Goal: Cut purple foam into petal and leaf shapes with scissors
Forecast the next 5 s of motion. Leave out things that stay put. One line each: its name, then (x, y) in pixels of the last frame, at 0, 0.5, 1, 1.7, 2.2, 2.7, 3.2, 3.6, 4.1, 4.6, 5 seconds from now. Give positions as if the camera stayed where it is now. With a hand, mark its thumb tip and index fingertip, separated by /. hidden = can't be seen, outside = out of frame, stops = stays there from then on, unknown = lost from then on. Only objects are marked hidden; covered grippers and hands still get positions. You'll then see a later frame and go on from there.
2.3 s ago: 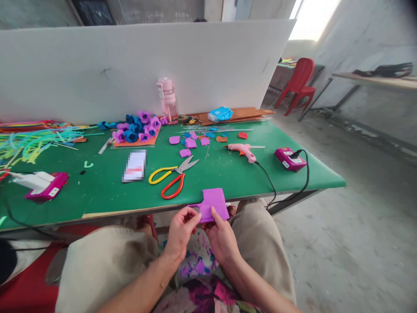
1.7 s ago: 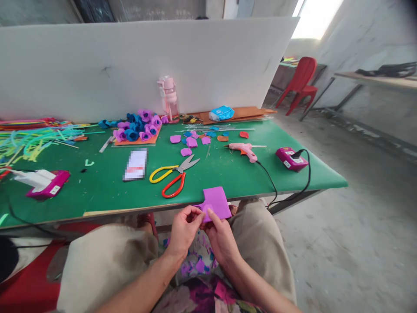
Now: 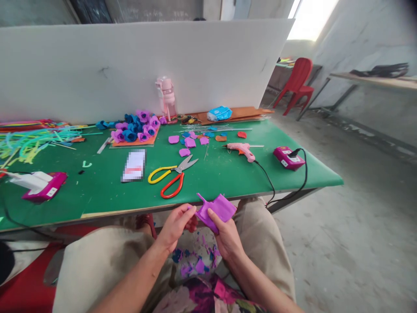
purple foam sheet: (217, 212) (219, 209) (219, 211) (219, 212) (223, 209) (223, 144) (223, 151) (215, 152) stops
scissors with red and yellow handles: (177, 171) (177, 171) (177, 171) (177, 171) (177, 171) (172, 170) (172, 173) (178, 175) (181, 177) stops
left hand: (198, 208)/(198, 215) (198, 214)/(197, 216) (206, 211)/(204, 218) (205, 212)/(202, 220) (188, 202)/(189, 206) (161, 183)/(170, 167) (177, 180)/(175, 172) (170, 188)/(179, 167) (171, 189)/(183, 170) (170, 188)/(182, 172) (173, 189)/(184, 179)
right hand: (209, 211)/(209, 206) (213, 206)/(212, 205) (211, 209)/(211, 207) (211, 209)/(211, 206) (214, 207)/(214, 202) (215, 144)/(216, 142) (217, 147)/(219, 148) (208, 150)/(209, 149) (202, 155)/(201, 152) stops

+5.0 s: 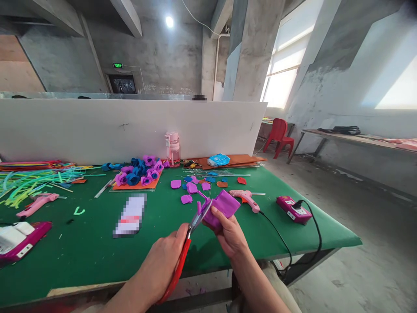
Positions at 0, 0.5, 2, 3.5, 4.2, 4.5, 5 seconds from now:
purple foam sheet: (222, 208) (220, 209) (215, 222) (214, 227) (214, 227) (214, 229) (215, 230)
scissors with red and yellow handles: (188, 235) (190, 234) (174, 241) (182, 251) stops
left hand: (176, 249)/(189, 235) (185, 251)/(192, 236) (170, 252)/(170, 254) (172, 263)/(182, 260) (172, 264)/(181, 262) (171, 263)/(181, 263) (173, 266)/(179, 269)
right hand: (212, 208)/(211, 203) (209, 210)/(208, 206) (207, 226)/(204, 220) (206, 233)/(202, 226) (207, 233)/(203, 226) (208, 236)/(204, 227) (209, 240)/(205, 230)

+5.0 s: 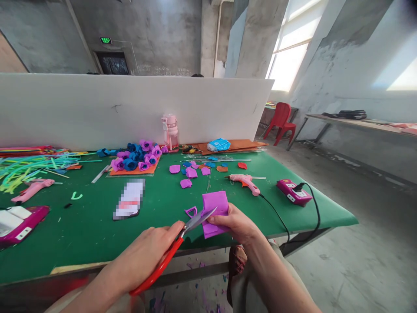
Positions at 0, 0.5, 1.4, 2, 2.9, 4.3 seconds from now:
purple foam sheet: (215, 212) (215, 209) (189, 199) (187, 188) (224, 177) (212, 175)
scissors with red and yellow handles: (181, 235) (162, 222) (165, 205) (165, 198) (194, 214) (192, 212)
left hand: (172, 246)/(179, 249) (173, 223)/(178, 210) (185, 206)/(175, 191) (184, 196)/(172, 184) (181, 224)/(192, 210) (183, 223)/(191, 206)
right hand: (208, 221)/(204, 212) (208, 217)/(204, 208) (205, 193)/(193, 194) (185, 201)/(183, 199) (220, 183)/(221, 185) (210, 189)/(210, 187)

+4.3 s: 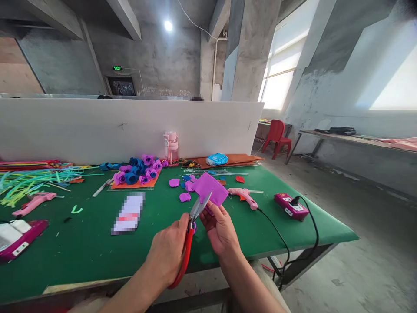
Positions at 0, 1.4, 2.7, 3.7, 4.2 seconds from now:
purple foam sheet: (210, 189) (207, 192) (206, 193) stops
left hand: (182, 237)/(190, 220) (180, 241)/(190, 224) (177, 245)/(188, 234) (176, 247)/(186, 233) (179, 250)/(188, 236)
right hand: (207, 202)/(208, 200) (206, 204)/(206, 202) (207, 204)/(207, 204) (204, 207)/(203, 207) (206, 208)/(206, 209)

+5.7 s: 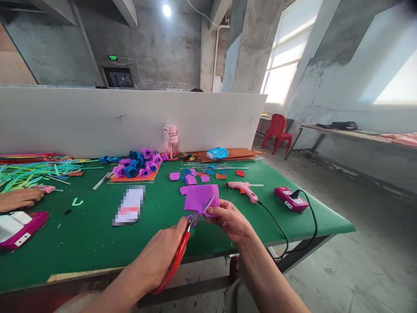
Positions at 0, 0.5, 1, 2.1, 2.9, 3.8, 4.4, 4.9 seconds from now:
purple foam sheet: (201, 198) (203, 203) (203, 203) (205, 199) (202, 203) (206, 210) (202, 215) (203, 214)
scissors with red and yellow handles: (188, 229) (187, 233) (187, 231) (190, 228) (192, 230) (194, 236) (193, 240) (193, 239)
left hand: (180, 245)/(187, 235) (171, 258)/(182, 246) (173, 251)/(183, 244) (179, 247)/(187, 232) (184, 241)/(193, 230) (187, 244)/(196, 237) (186, 248)/(191, 253) (196, 253)/(192, 263)
right hand: (207, 210)/(206, 209) (210, 215)/(210, 214) (210, 211)/(209, 210) (212, 201)/(210, 204) (210, 205)/(208, 208) (215, 210)/(214, 213) (212, 213)/(211, 216) (212, 213)/(210, 215)

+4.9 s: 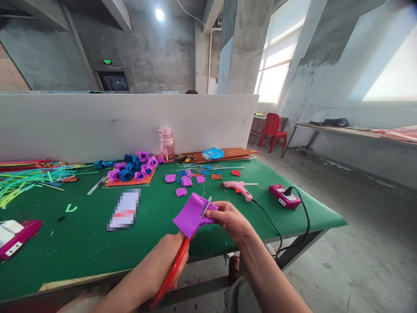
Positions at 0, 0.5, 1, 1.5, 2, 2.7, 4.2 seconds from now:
purple foam sheet: (192, 215) (184, 237) stops
scissors with red and yellow handles: (186, 240) (167, 215) (176, 216) (154, 204) (160, 206) (181, 221) (183, 221)
small purple foam petal: hidden (200, 213) (189, 220) (173, 204) (181, 205) (206, 192) (201, 196)
left hand: (190, 254)/(185, 265) (185, 221)/(179, 209) (189, 230)/(186, 213) (172, 202)/(162, 194) (177, 204)/(168, 197) (171, 232)/(182, 216) (175, 229)/(183, 222)
right hand: (204, 213)/(203, 215) (194, 220)/(194, 205) (184, 239)/(179, 213) (183, 204)/(180, 203) (181, 207)/(182, 207) (205, 194)/(207, 194) (200, 199)/(201, 198)

